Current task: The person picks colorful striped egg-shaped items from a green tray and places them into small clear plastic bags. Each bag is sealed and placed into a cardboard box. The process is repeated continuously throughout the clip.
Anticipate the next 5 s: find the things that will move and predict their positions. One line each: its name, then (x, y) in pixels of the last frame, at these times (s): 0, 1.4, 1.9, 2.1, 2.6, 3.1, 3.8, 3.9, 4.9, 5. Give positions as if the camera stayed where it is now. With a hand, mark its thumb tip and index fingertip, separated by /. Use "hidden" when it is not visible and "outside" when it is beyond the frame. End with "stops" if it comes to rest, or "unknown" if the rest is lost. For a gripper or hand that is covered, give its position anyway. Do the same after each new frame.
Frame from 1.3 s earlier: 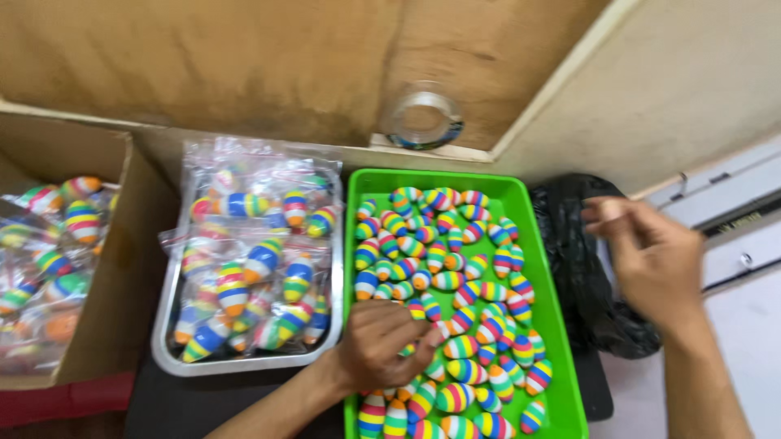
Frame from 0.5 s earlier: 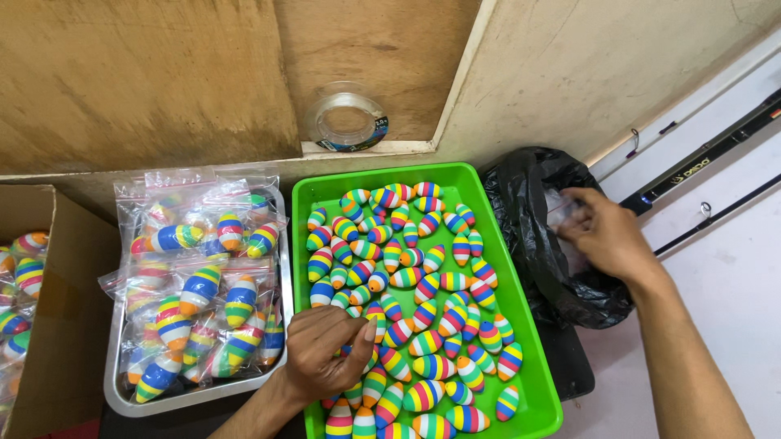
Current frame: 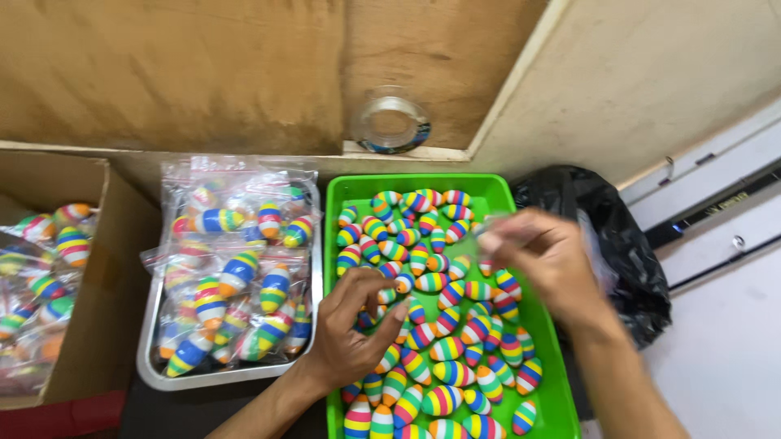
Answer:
small clear zip bag: (470, 248) (398, 280) (390, 279) (389, 282) (387, 283) (378, 290) (372, 292) (377, 288) stops
left hand: (401, 305)/(398, 287) (380, 275)/(388, 283) (377, 273)/(386, 270) (379, 274)/(387, 273) (375, 273)/(383, 266) (405, 295)/(386, 259) (395, 291)/(386, 259) (396, 291)/(385, 257) (401, 298)/(384, 259) (401, 300)/(384, 259)
right hand: (485, 245)/(490, 238) (429, 246)/(408, 257) (401, 281)/(403, 273) (401, 285)/(405, 286) (402, 285)/(404, 276) (403, 287)/(384, 271) (399, 291)/(381, 272) (416, 275)/(397, 260) (492, 316)/(500, 293) (494, 319)/(495, 294)

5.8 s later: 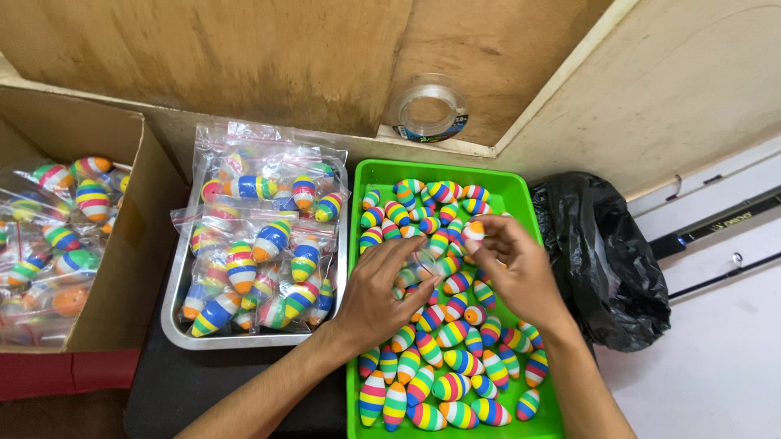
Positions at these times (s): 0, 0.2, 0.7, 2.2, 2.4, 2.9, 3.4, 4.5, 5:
small clear zip bag: (419, 271) (420, 270) (410, 270) (422, 271) (423, 270) (422, 280) (424, 287) (425, 292) (422, 231)
striped egg-shaped float: (473, 234) (467, 237) (414, 262) (418, 279) (417, 278) (419, 286) (423, 293) (423, 296) (420, 236)
left hand: (437, 280)/(427, 238) (439, 282)/(426, 238) (431, 272)/(418, 239) (416, 253)/(422, 252) (414, 252)/(420, 251) (422, 261)/(425, 262) (426, 265)/(430, 263) (417, 274)/(421, 264) (449, 315)/(420, 318)
right hand: (470, 248)/(476, 222) (472, 244)/(480, 219) (431, 253)/(425, 253) (441, 267)/(442, 250) (442, 266)/(444, 252) (437, 269)/(434, 269) (435, 270)/(436, 273) (441, 274)/(433, 268) (434, 210)/(426, 206)

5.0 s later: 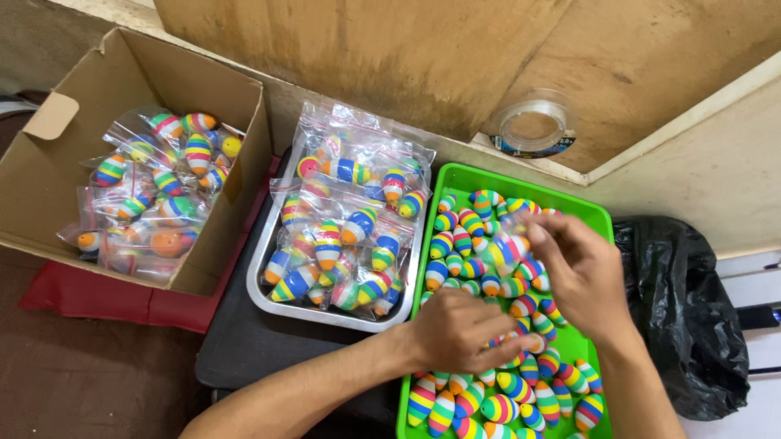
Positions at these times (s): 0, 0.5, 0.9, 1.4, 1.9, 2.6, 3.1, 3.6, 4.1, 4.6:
small clear zip bag: (508, 248) (342, 190) (330, 202) stops
striped egg-shaped float: (505, 252) (340, 197) (329, 204) stops
clear zip bag: hidden hidden hidden hidden hidden hidden (681, 295) (698, 313) (753, 282) (522, 255)
left hand: (537, 342)/(501, 337) (520, 341)/(491, 345) (513, 343)/(498, 341) (504, 360)/(489, 349) (525, 334)/(500, 334) (532, 326)/(502, 336) (533, 327)/(509, 334) (532, 327)/(509, 335) (536, 321)/(512, 324) (502, 259)/(518, 246)
right hand: (534, 231)/(522, 224) (356, 166)/(349, 167) (325, 185)/(318, 151) (293, 270)/(297, 206) (412, 233)/(416, 172) (717, 297)/(708, 282) (671, 306)/(676, 283) (719, 320)/(718, 302) (763, 289)/(762, 278) (489, 283)/(501, 289)

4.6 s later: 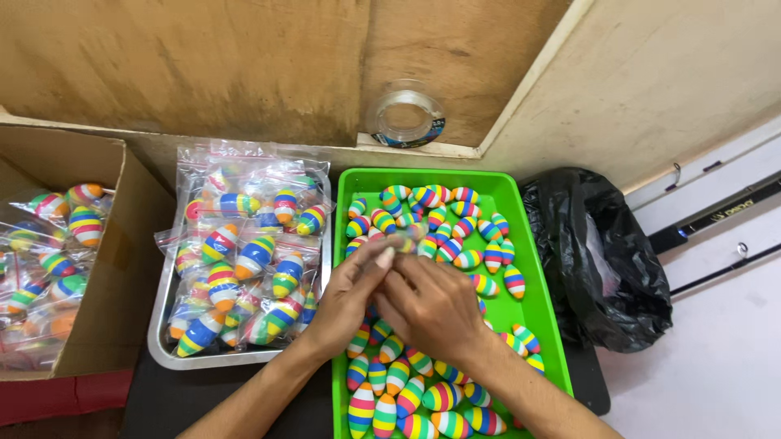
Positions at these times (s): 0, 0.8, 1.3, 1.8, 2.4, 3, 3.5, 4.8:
clear zip bag: (403, 244) (407, 279) (411, 273) (409, 292) (406, 292) (424, 321) (414, 316) (338, 263)
left hand: (384, 254)/(404, 235) (400, 266)/(397, 268) (392, 260)/(401, 283) (400, 268)/(406, 295) (399, 267)/(410, 275) (422, 312)/(426, 276) (443, 339)/(430, 275) (372, 275)/(332, 217)
right hand: (373, 280)/(388, 283) (418, 249)/(413, 252) (439, 244)/(434, 215) (427, 253)/(430, 271) (417, 280)/(417, 283) (431, 312)/(410, 313) (410, 328)/(413, 351) (388, 244)/(386, 224)

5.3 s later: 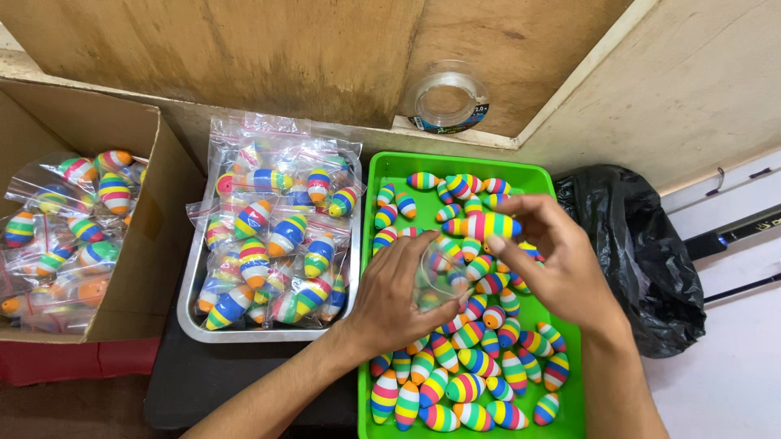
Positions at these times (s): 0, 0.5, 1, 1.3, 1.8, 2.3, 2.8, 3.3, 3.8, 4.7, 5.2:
clear zip bag: (441, 271) (435, 268) (427, 267) (438, 269) (438, 266) (465, 250) (455, 274) (425, 222) (465, 244) (431, 209) (431, 209)
long striped egg-shaped float: (482, 227) (443, 260) (422, 276) (431, 295) (438, 300) (454, 260) (445, 264) (488, 224) (469, 262) stops
left hand: (461, 298)/(439, 231) (458, 289)/(431, 230) (464, 304)/(428, 228) (449, 265)/(440, 247) (453, 277)/(448, 258) (457, 291)/(452, 256) (433, 268)/(449, 267) (423, 246)/(419, 227) (443, 279)/(436, 240) (416, 242)/(428, 252) (458, 285)/(442, 304)
right hand: (494, 244)/(499, 202) (461, 266)/(462, 247) (448, 274)/(445, 276) (477, 251)/(463, 256) (481, 244)/(468, 241) (514, 239)/(500, 234) (477, 293)/(458, 283) (499, 251)/(501, 246) (507, 231)/(511, 211) (507, 214)/(515, 186) (691, 283)/(680, 268)

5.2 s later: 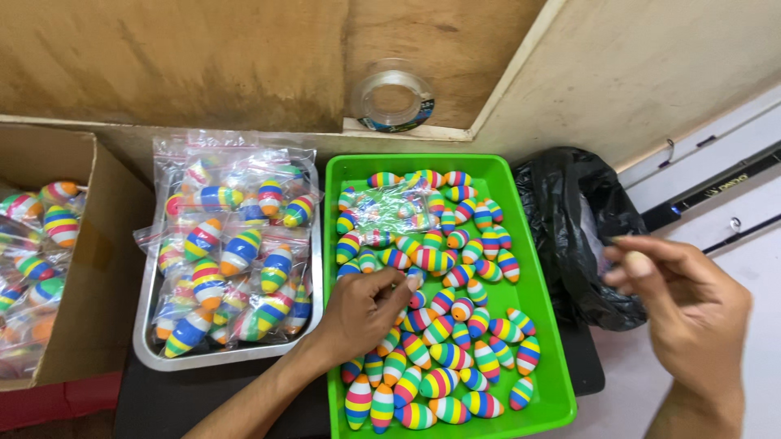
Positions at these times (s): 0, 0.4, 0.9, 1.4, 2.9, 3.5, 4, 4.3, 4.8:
striped egg-shaped float: hidden hidden hidden hidden hidden (411, 224) (434, 232) (442, 231) (433, 206)
left hand: (415, 284)/(403, 304) (431, 313)/(425, 309) (433, 311)/(427, 303) (389, 259)/(391, 259) (289, 257)/(340, 236) (302, 255)/(348, 241) (306, 256)/(351, 241) (309, 255)/(352, 242) (348, 258)/(372, 247)
right hand: (632, 257)/(623, 244) (704, 278)/(692, 270) (472, 417)/(476, 392) (422, 388)/(422, 358) (349, 303)/(347, 280) (404, 240)/(399, 221) (424, 237)/(429, 229) (429, 234)/(442, 238) (428, 207)/(436, 195)

